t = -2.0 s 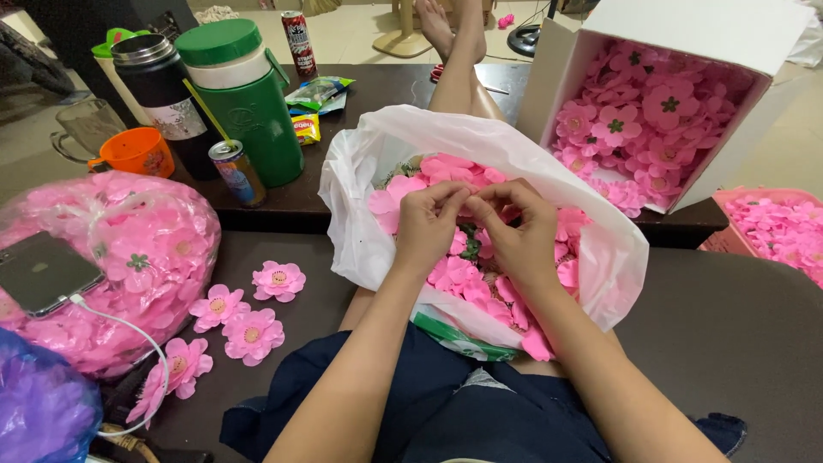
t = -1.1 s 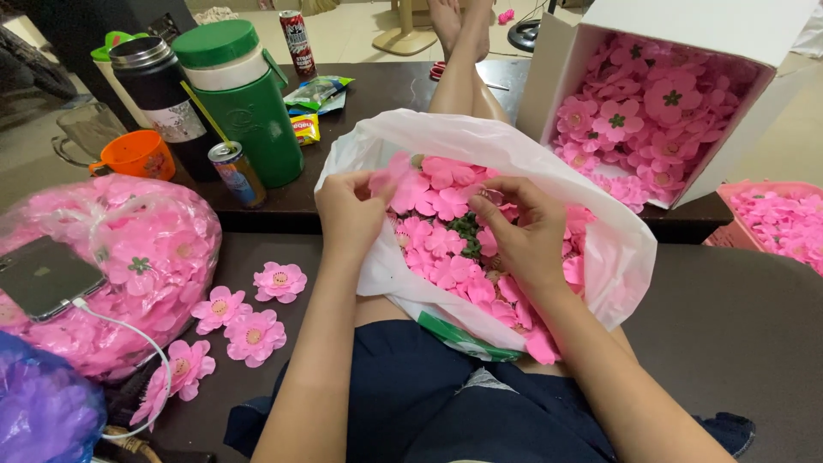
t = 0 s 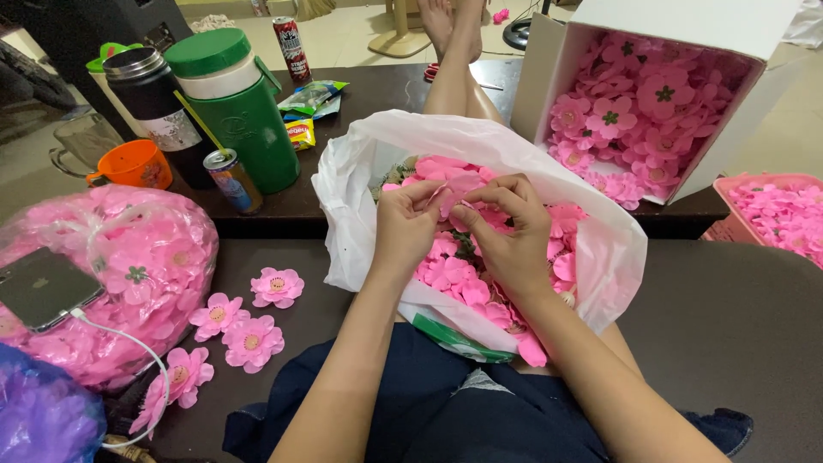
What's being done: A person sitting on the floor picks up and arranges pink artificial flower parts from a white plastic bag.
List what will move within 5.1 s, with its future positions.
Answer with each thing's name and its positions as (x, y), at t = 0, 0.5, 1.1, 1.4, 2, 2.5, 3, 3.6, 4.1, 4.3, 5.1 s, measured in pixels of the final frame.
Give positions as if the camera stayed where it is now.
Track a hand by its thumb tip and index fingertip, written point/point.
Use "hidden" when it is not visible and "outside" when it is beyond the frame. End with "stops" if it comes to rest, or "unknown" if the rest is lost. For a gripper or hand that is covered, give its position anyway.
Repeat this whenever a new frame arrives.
pink artificial flower: (454, 197) (459, 203) (489, 191) (515, 177) (533, 116) (529, 135) (504, 173) (483, 163) (481, 176) (504, 161) (507, 170)
pink petal layer: hidden hidden hidden hidden hidden (463, 177) (458, 204) (455, 204) (452, 201) (453, 197) (457, 196)
left hand: (446, 194)/(451, 184) (452, 198)/(458, 188) (436, 213)/(437, 185) (434, 261)/(407, 206) (443, 180)/(443, 186) (470, 193)/(450, 185) (446, 201)/(440, 199) (443, 189)/(438, 202) (431, 185)/(436, 208) (421, 184)/(429, 206) (459, 206)/(455, 209)
right hand: (451, 204)/(462, 198) (452, 204)/(468, 198) (486, 189)/(494, 180) (514, 174)/(532, 162) (534, 116)/(547, 113) (532, 135)/(540, 137) (505, 168)/(512, 164) (454, 210)/(490, 142) (475, 201)/(486, 160) (493, 190)/(512, 149) (490, 204)/(514, 172)

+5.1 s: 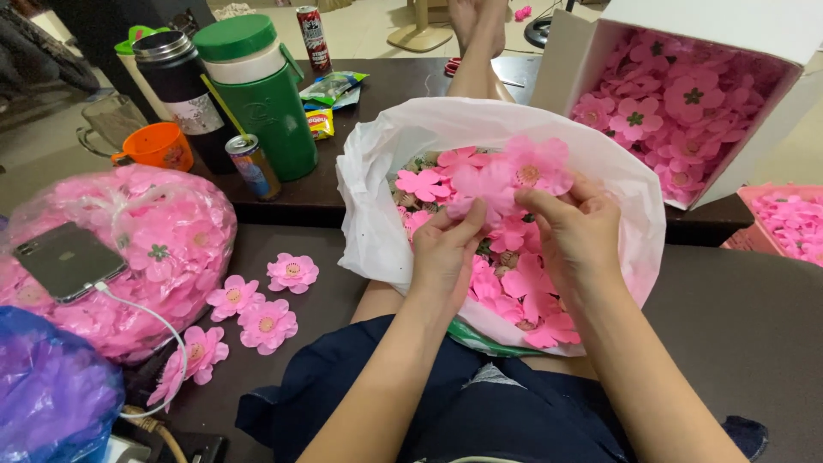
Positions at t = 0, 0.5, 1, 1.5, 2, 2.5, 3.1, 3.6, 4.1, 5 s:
pink artificial flower: (535, 167) (537, 176) (488, 218) (490, 218) (493, 216) (490, 218) (505, 219) (517, 214) (533, 207) (538, 199)
pink petal layer: (482, 190) (483, 202) (483, 208) (486, 208) (489, 203) (491, 204) (504, 208) (516, 207) (533, 202) hidden
left hand: (485, 200)/(479, 203) (481, 209)/(475, 216) (479, 224)/(474, 224) (481, 224)/(481, 220) (480, 217)/(484, 219) (470, 219)/(467, 217) (492, 225)/(491, 215) (496, 220)/(496, 212) (490, 203)/(493, 204) (535, 215)/(517, 224)
right hand: (515, 200)/(541, 170) (535, 176)/(546, 193) (485, 237)/(506, 224) (479, 235)/(498, 223) (478, 235)/(496, 217) (481, 244)/(497, 227) (498, 236)/(512, 224) (505, 216)/(541, 176) (527, 206)/(561, 176) (531, 204)/(578, 172)

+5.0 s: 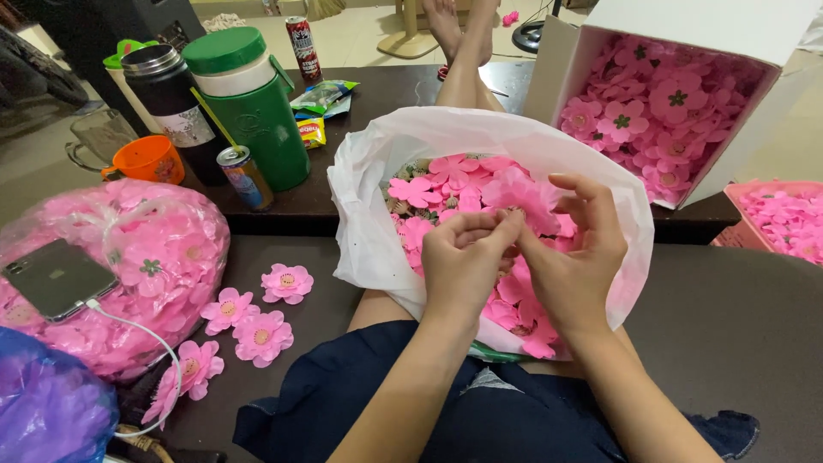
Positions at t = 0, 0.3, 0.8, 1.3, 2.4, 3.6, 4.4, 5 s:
pink artificial flower: (521, 199) (499, 207) (393, 194) (399, 195) (451, 202) (452, 209) (457, 205) (466, 216)
left hand: (519, 216)/(502, 224) (502, 216)/(491, 214) (384, 200)/(381, 198) (393, 201)/(391, 201) (448, 208)/(436, 202) (448, 212)/(438, 208) (462, 217)/(450, 198) (460, 228)/(459, 232)
right hand: (514, 205)/(558, 172) (494, 219)/(541, 177) (433, 209)/(434, 206) (432, 219)/(437, 217) (471, 196)/(472, 187) (460, 212)/(457, 203) (462, 197)/(469, 191) (473, 210)/(475, 203)

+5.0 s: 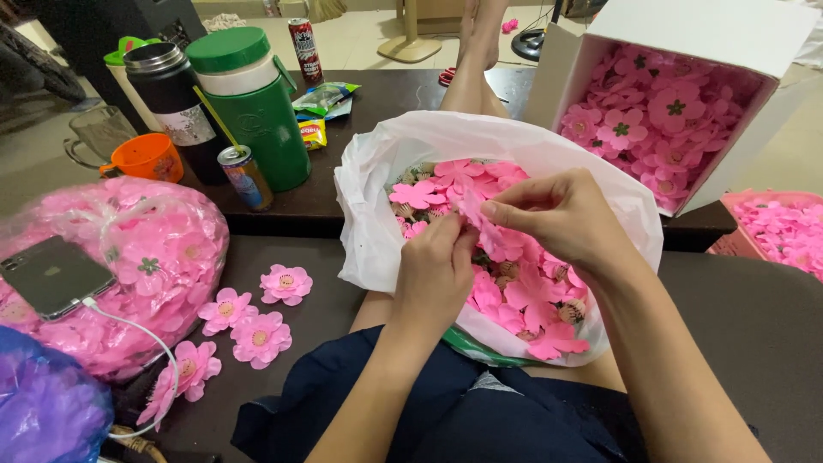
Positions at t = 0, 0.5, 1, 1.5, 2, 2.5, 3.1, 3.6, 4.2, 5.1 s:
pink artificial flower: (478, 219) (471, 230) (492, 220) (476, 222) (490, 217) (498, 215) (481, 226) (507, 215) (478, 222) (523, 212)
left hand: (473, 230)/(472, 234) (467, 244)/(475, 243) (499, 245)/(500, 236) (474, 246)/(485, 246) (486, 224)/(499, 248) (490, 233)/(500, 237) (477, 238)/(471, 243) (496, 233)/(501, 238) (470, 247)/(478, 244) (519, 229)/(510, 234)
right hand: (486, 213)/(487, 207) (482, 222)/(475, 211) (503, 219)/(504, 215) (485, 221)/(479, 215) (506, 206)/(503, 204) (513, 223)/(504, 220) (496, 225)/(488, 221) (514, 218)/(508, 218) (482, 225)/(479, 215) (528, 209)/(525, 211)

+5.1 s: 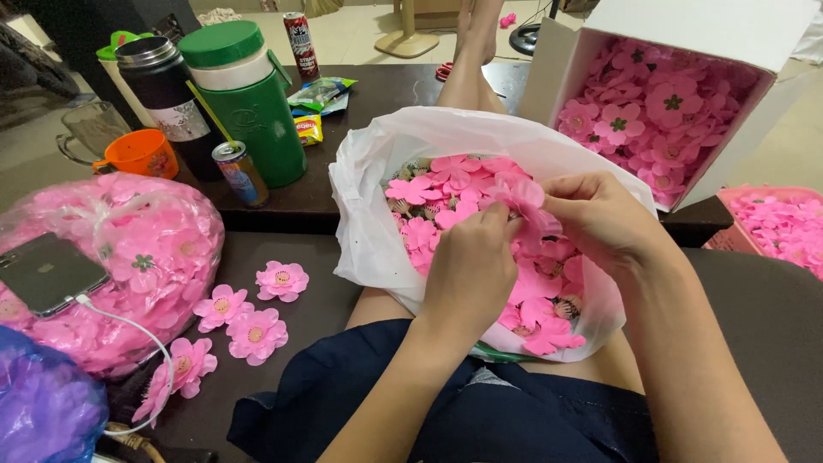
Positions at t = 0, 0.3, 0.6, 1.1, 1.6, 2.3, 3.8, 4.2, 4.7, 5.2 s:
pink artificial flower: (521, 206) (495, 210) (476, 216) (513, 209) (486, 207) (475, 196) (473, 213) (475, 222) (506, 224) (487, 221)
left hand: (517, 224)/(508, 228) (486, 221)/(492, 236) (482, 235)/(482, 223) (509, 222)/(505, 233) (486, 214)/(486, 238) (464, 202)/(471, 216) (476, 224)/(480, 247) (472, 242)/(467, 239) (499, 236)/(487, 256) (484, 227)/(479, 247)
right hand: (527, 203)/(524, 205) (498, 213)/(495, 210) (487, 216)/(486, 210) (519, 209)/(517, 213) (493, 215)/(487, 208) (522, 166)/(510, 171) (483, 222)/(476, 217) (475, 217)/(475, 214) (514, 220)/(507, 221) (490, 214)/(485, 214)

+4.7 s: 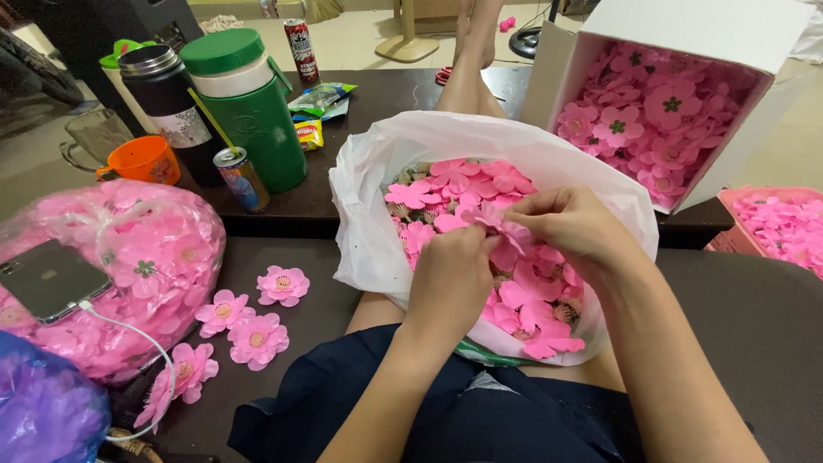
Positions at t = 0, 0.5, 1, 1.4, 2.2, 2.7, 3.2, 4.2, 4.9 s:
pink artificial flower: (502, 225) (482, 222) (470, 217) (495, 219) (464, 214) (492, 196) (488, 226) (488, 217) (468, 201)
left hand: (494, 237)/(483, 257) (479, 229)/(474, 248) (460, 228)/(462, 230) (488, 227)/(487, 246) (450, 218)/(463, 228) (443, 205)/(474, 238) (450, 209)/(456, 216) (445, 212)/(453, 219) (427, 207)/(440, 211)
right hand: (509, 221)/(503, 222) (485, 215)/(481, 216) (468, 213)/(468, 207) (505, 215)/(502, 221) (475, 210)/(471, 204) (490, 212)/(496, 198) (473, 233)/(491, 237) (476, 215)/(495, 223) (540, 170)/(500, 193)

